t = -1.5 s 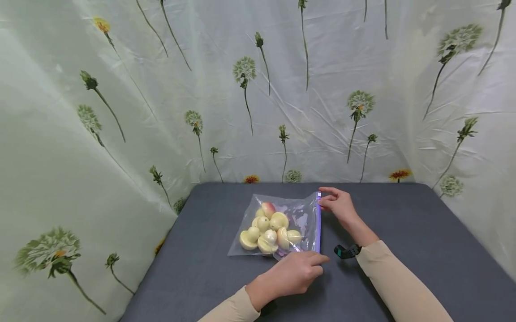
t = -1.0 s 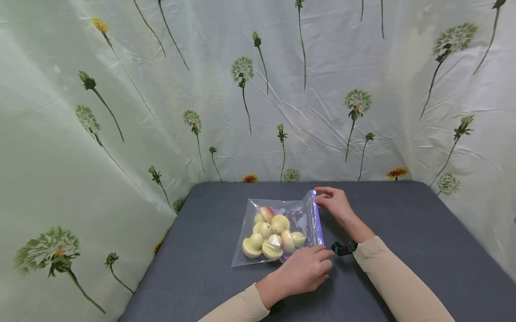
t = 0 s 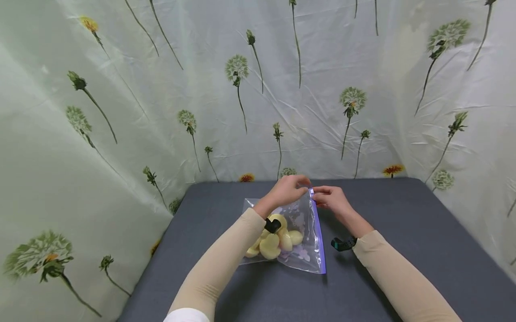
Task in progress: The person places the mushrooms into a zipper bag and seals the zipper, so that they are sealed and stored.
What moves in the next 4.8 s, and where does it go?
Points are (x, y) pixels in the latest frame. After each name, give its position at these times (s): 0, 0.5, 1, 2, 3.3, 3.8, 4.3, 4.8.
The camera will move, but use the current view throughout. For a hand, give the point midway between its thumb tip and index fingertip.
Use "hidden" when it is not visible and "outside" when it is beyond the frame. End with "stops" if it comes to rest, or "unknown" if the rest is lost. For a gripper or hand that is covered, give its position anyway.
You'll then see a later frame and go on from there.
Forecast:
right hand: (311, 193) (311, 193) (311, 191) (310, 194) (308, 199) (308, 201) (310, 203) (309, 206)

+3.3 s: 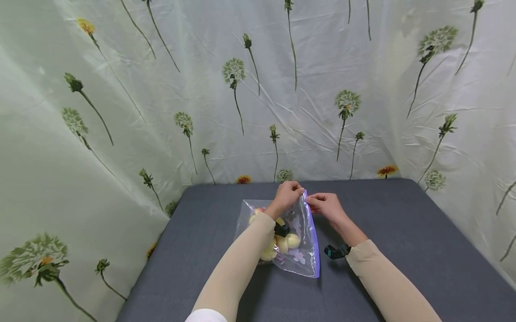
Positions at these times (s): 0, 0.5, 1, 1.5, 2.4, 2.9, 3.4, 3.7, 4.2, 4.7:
right hand: (305, 200) (305, 202) (306, 204) (306, 207) (306, 212) (307, 213) (307, 214) (307, 216) (309, 220) (309, 226)

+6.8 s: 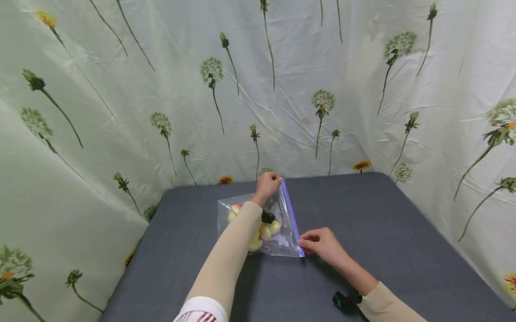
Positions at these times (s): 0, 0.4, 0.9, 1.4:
clear zipper bag of mushrooms: (265, 226) (267, 225) (270, 223) (283, 222)
left hand: (279, 181) (279, 180) (285, 179) (297, 177)
right hand: (296, 244) (299, 250) (301, 249) (317, 245)

